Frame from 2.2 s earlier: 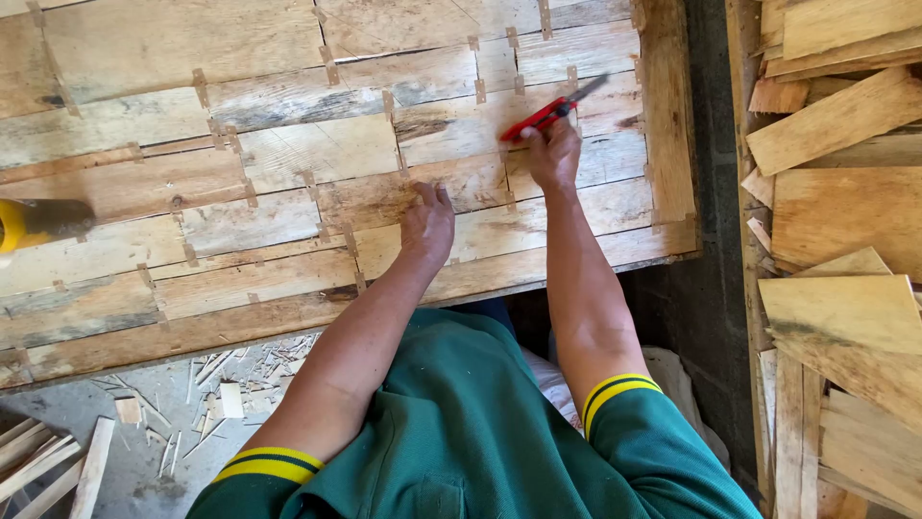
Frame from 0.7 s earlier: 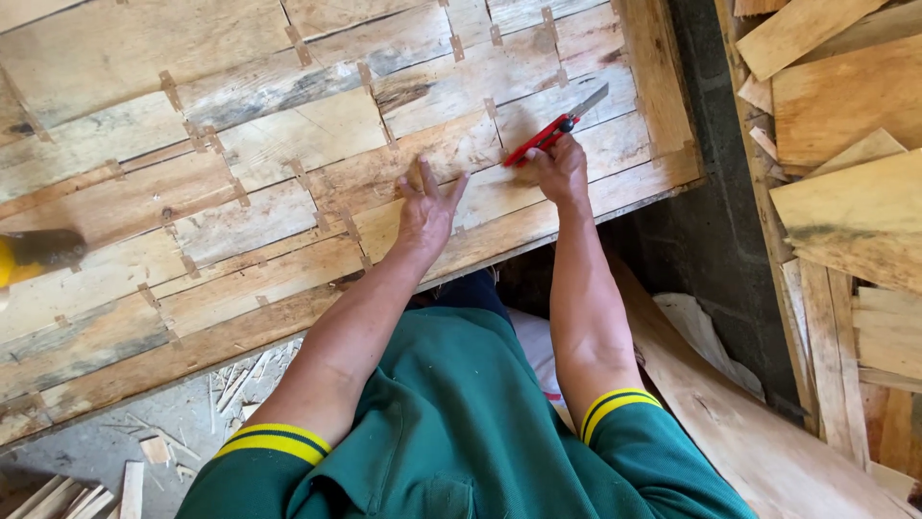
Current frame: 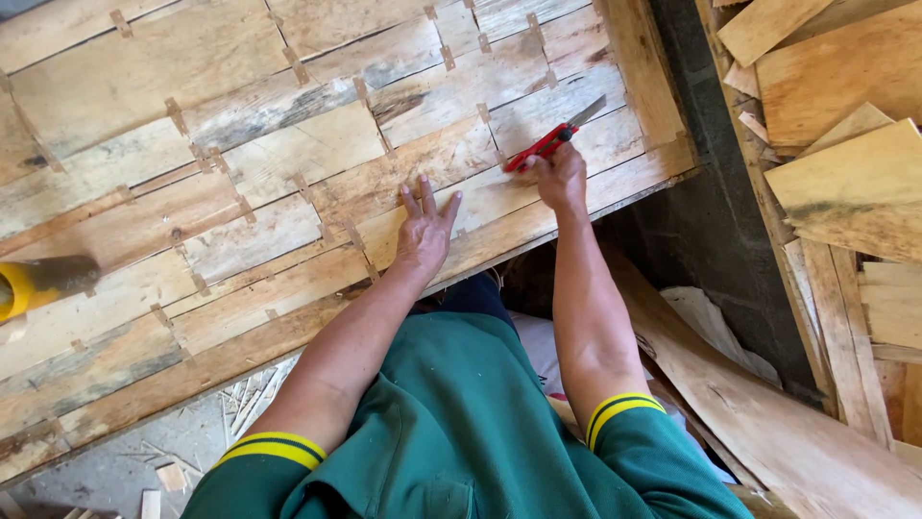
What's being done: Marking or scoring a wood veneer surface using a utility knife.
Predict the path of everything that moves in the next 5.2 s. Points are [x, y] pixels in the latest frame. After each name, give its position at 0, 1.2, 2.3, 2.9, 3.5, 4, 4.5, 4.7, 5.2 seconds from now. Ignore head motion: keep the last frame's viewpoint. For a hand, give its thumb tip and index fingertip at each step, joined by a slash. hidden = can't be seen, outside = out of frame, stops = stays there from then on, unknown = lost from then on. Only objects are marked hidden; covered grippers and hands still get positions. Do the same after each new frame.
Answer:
red utility knife: [555, 137] [618, 212] [608, 190] [595, 168] [627, 186] [587, 140] [586, 134] [589, 135] [575, 136]
left hand: [430, 224]/[457, 187] [475, 243]/[496, 219] [472, 244]/[495, 219] [474, 242]/[496, 219] [477, 241]/[496, 218] [477, 242]/[495, 223] [487, 238]/[483, 237] [493, 232]/[490, 232] [493, 222]/[492, 222]
right hand: [530, 158]/[540, 147] [586, 203]/[594, 205] [576, 189]/[580, 194] [565, 179]/[580, 174] [595, 184]/[604, 186] [556, 147]/[566, 141] [557, 141]/[568, 140] [557, 146]/[570, 148] [550, 153]/[564, 154]

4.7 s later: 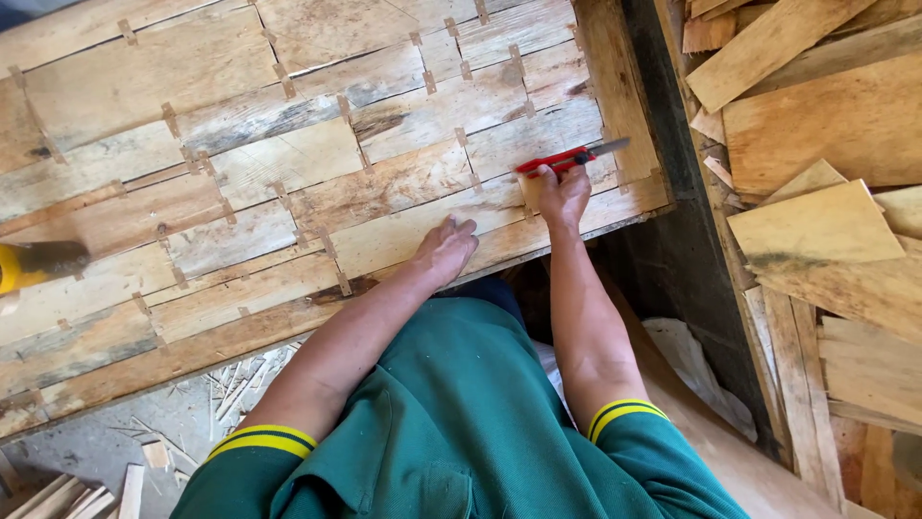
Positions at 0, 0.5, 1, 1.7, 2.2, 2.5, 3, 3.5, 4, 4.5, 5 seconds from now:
red utility knife: [572, 157] [559, 157] [552, 147] [571, 146] [567, 150] [600, 158] [637, 168] [631, 166] [633, 167] [638, 160] [643, 174]
left hand: [469, 247]/[467, 247] [469, 237]/[470, 238] [463, 250]/[469, 250] [459, 253]/[466, 252] [459, 252]/[467, 251] [456, 255]/[465, 254] [459, 258]/[466, 254] [453, 260]/[466, 253] [453, 259]/[467, 250] [466, 271]/[469, 250] [517, 293]/[519, 262]
right hand: [540, 166]/[553, 168] [533, 172]/[548, 174] [527, 161]/[535, 158] [543, 155]/[550, 151] [537, 160]/[546, 153] [576, 149]/[588, 151] [629, 152]/[628, 155] [621, 154]/[618, 159] [626, 155]/[623, 162] stops

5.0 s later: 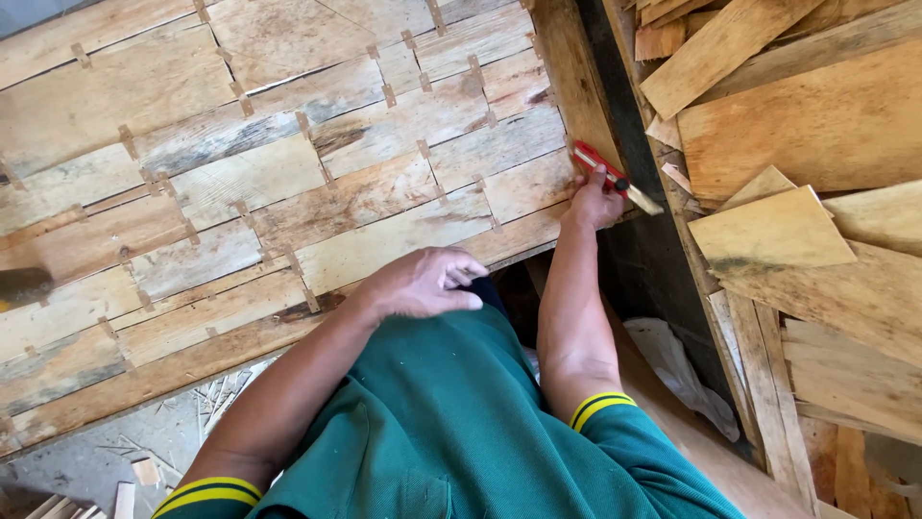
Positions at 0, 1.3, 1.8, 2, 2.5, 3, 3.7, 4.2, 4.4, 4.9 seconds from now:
red utility knife: [614, 177] [613, 175] [626, 199] [621, 204] [616, 210] [633, 194] [605, 122] [603, 111] [604, 113] [603, 128]
left hand: [479, 306]/[483, 274] [295, 342]/[353, 328] [248, 341]/[313, 328] [233, 370]/[302, 354] [431, 500]/[532, 468] outside/[537, 505] [392, 266]/[380, 213] [393, 261]/[381, 208] [395, 260]/[384, 207] [390, 255]/[388, 194]
right hand: [597, 162]/[600, 165] [602, 163]/[605, 164] [617, 182]/[616, 185] [615, 193]/[612, 198] [609, 197]/[608, 202] [624, 175]/[617, 179] [590, 105]/[591, 111] [589, 98]/[592, 98] [591, 101]/[595, 102] [594, 117]/[601, 118]

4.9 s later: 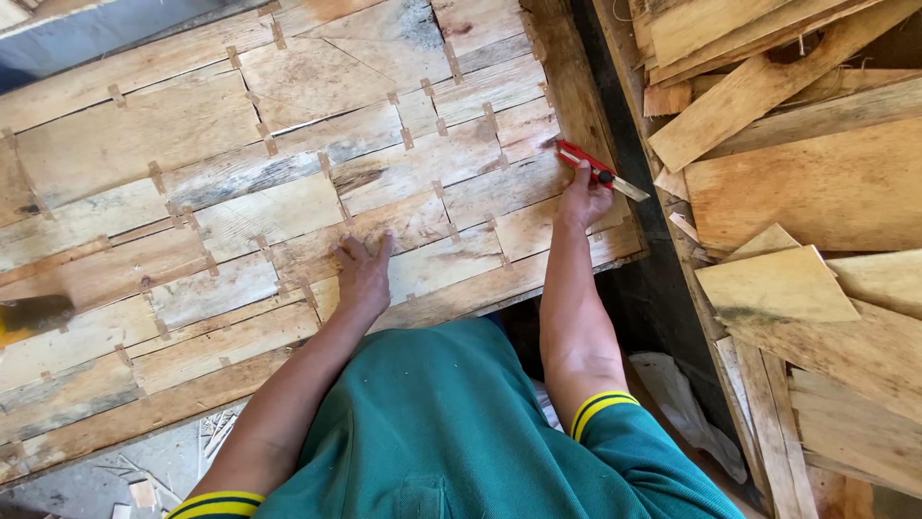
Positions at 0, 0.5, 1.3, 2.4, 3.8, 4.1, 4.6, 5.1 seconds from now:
red utility knife: [598, 170] [595, 140] [576, 117] [537, 104] [548, 113] [528, 106] [536, 93] [537, 94]
right hand: [589, 159]/[596, 160] [585, 126]/[585, 131] [562, 108]/[567, 110] [515, 105]/[529, 108] [525, 119]/[541, 122] [515, 108]/[531, 112] [517, 96]/[535, 95] [517, 99]/[534, 105]

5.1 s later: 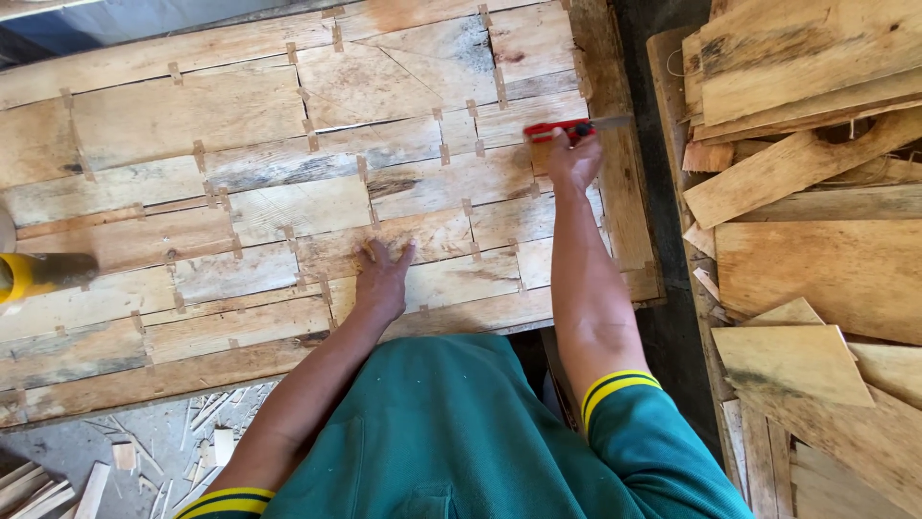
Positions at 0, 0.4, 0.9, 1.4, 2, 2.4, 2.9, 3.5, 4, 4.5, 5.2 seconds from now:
red utility knife: [575, 127] [583, 141] [587, 171] [591, 184] [578, 188] [581, 185] [495, 179] [510, 186] [514, 170] [522, 195] [528, 225]
left hand: [391, 291]/[413, 242] [392, 292]/[412, 241] [391, 290]/[412, 241] [389, 290]/[411, 241] [389, 288]/[410, 240] [390, 286]/[410, 240] [392, 281]/[409, 237] [389, 277]/[406, 237] [390, 274]/[406, 236] [387, 275]/[405, 236] [388, 276]/[393, 232]
right hand: [554, 129]/[570, 136] [557, 144]/[571, 150] [568, 172]/[582, 175] [577, 182]/[588, 180] [565, 186]/[577, 182] [560, 181]/[576, 180] [477, 184]/[486, 185] [493, 191]/[505, 189] [492, 177]/[504, 175] [503, 204]/[512, 204] [510, 234]/[516, 233]

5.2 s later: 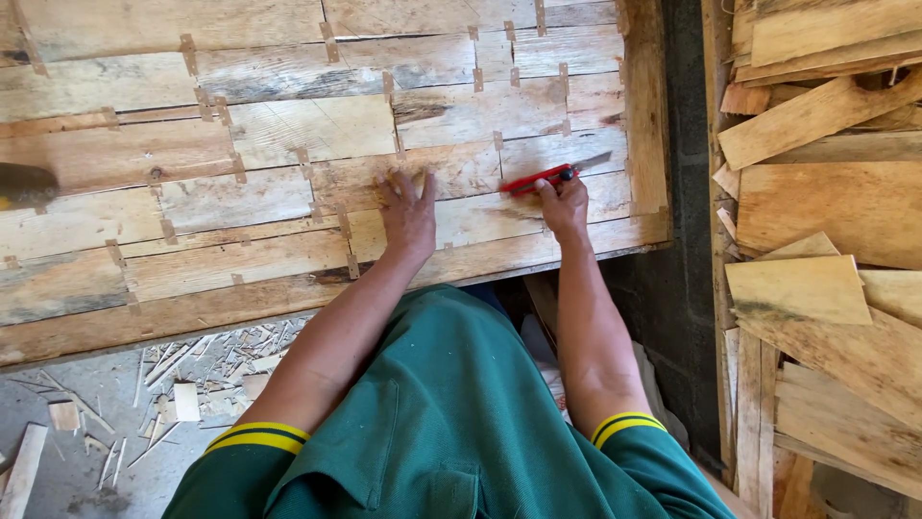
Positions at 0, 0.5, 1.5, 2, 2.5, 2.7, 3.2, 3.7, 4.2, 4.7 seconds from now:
red utility knife: [556, 174] [562, 188] [593, 170] [601, 188] [592, 182] [596, 198] [599, 234] [595, 241] [580, 127] [578, 60]
left hand: [418, 217]/[426, 171] [387, 227]/[384, 192] [411, 269]/[411, 221] [416, 275]/[410, 222] [418, 278]/[412, 224] [418, 277]/[412, 224] [415, 276]/[416, 223] [415, 271]/[412, 218] [375, 163]/[330, 129] [374, 149]/[315, 120]
right hand: [538, 183]/[542, 182] [549, 193]/[557, 193] [576, 174]/[586, 182] [584, 187]/[594, 187] [575, 183]/[588, 188] [578, 199]/[588, 205] [582, 231]/[595, 249] [578, 238]/[584, 239] [561, 127]/[568, 124] [559, 60]/[569, 59]

